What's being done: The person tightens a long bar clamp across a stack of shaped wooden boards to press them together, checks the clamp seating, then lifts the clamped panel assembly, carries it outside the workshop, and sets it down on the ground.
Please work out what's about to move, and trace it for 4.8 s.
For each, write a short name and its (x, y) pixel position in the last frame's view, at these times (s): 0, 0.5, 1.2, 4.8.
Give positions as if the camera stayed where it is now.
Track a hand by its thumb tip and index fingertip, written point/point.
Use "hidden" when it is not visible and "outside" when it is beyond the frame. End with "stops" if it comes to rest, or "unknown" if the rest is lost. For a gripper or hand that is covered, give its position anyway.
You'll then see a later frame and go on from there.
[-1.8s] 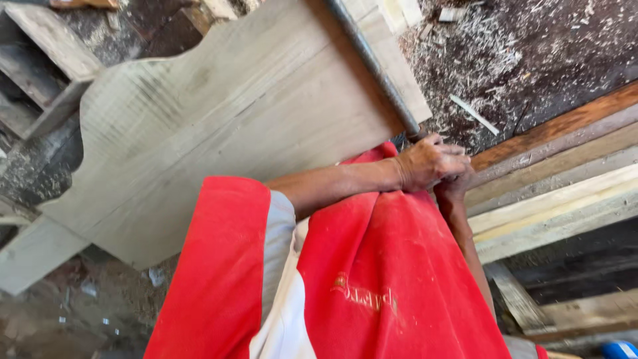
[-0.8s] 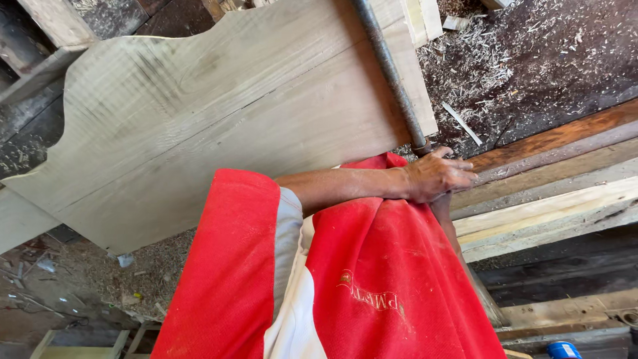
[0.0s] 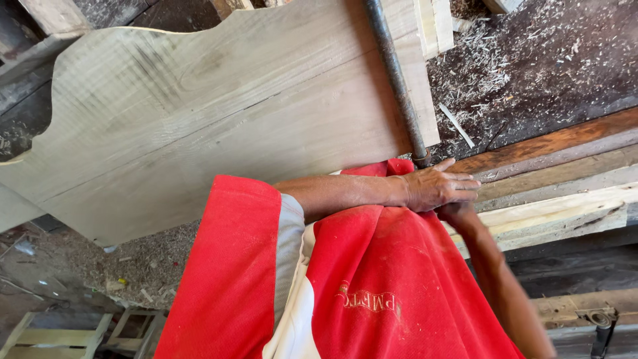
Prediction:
right hand: (433, 196)/(434, 184) (435, 187)/(432, 183) (445, 184)/(449, 170) unknown

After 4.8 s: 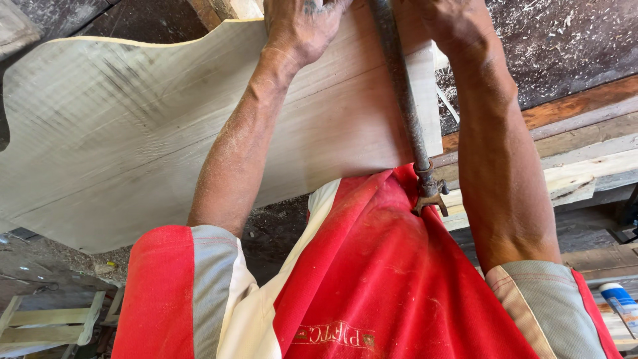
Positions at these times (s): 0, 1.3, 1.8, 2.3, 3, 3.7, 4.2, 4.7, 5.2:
long metal bar clamp: (401, 85) (401, 85) (401, 85) (370, 88) (390, 81) (373, 34) (372, 44) (397, 75) (488, 128)

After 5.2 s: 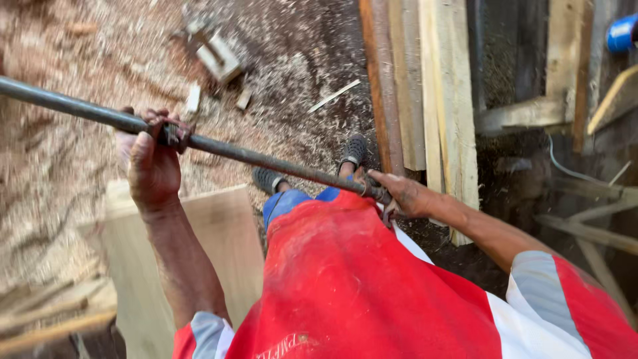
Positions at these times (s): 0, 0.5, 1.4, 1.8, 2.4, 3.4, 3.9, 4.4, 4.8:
long metal bar clamp: (224, 151) (402, 89) (441, 118) (448, 113) hidden hidden hidden hidden hidden
wide wooden panel with a curved edge: (204, 264) (204, 264) (204, 264) (204, 264) (204, 264) outside (185, 335) (195, 342) outside
left hand: (145, 134)/(138, 111) (410, 44)/(408, 47) (461, 84)/(451, 70) (374, 157)/(365, 146) (326, 163)/(309, 152) (267, 226)/(264, 217) (248, 234)/(246, 227) (259, 261)/(257, 251) (261, 354)/(257, 344)
right hand: (386, 217)/(370, 173) (456, 207)/(437, 207) (461, 171)/(472, 178) (460, 167)/(477, 170) (388, 122)/(395, 115) (130, 202)/(114, 198) unknown

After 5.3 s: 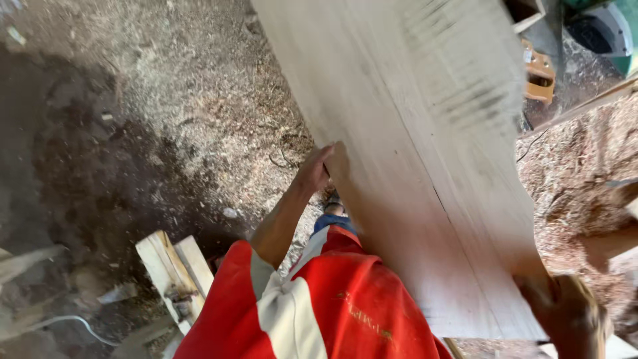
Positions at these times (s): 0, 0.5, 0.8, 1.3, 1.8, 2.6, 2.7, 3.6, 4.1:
wide wooden panel with a curved edge: (409, 130) (406, 149) (402, 141) (435, 178) (432, 160) (439, 141) (436, 141) (403, 136) (421, 147)
left hand: (331, 146)/(341, 141) (341, 115)/(359, 114) (344, 96)/(331, 93) (367, 85)/(333, 45) (351, 72)/(313, 30) (442, 243)/(445, 231) (446, 246)/(447, 230) (431, 231)/(440, 231) (435, 248)/(441, 246)
right hand: (519, 283)/(548, 299) (507, 322)/(527, 333) (500, 323)/(517, 334) (456, 257)/(471, 254) (459, 274)/(485, 281) (441, 295)/(460, 272) (439, 291)/(457, 266) (428, 288)/(443, 247) (437, 272)/(457, 258)

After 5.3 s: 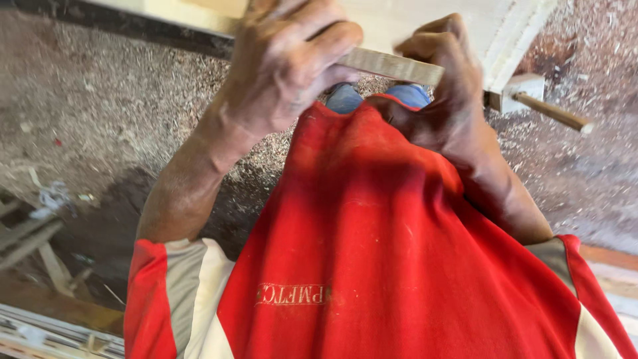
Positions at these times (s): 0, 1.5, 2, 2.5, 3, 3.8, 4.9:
wide wooden panel with a curved edge: (204, 15) (277, 43) (248, 39) (246, 48) (114, 30) (189, 52) (204, 140)
left hand: (355, 80)/(351, 41) (366, 110)/(367, 69) (359, 115)/(387, 70) (353, 116)/(371, 66) (337, 79)/(316, 31) (204, 50)/(111, 25) (120, 184)/(111, 154)
right hand: (377, 90)/(410, 50) (382, 116)/(386, 75) (377, 131)/(376, 100) (372, 125)/(369, 99) (373, 93)/(364, 77) (372, 93)/(359, 75) (342, 193)/(340, 177)

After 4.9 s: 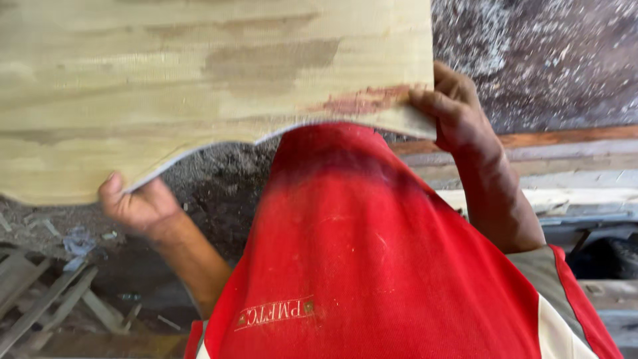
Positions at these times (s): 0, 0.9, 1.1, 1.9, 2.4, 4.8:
wide wooden panel with a curved edge: (199, 75) (196, 102) (193, 102) (197, 106) (201, 104) outside
left hand: (112, 180)/(89, 146) (181, 159)/(179, 138) stops
right hand: (418, 91)/(403, 77) (348, 121)/(399, 64) (351, 120)/(409, 57) (373, 106)/(425, 53) (399, 100)/(398, 95) outside

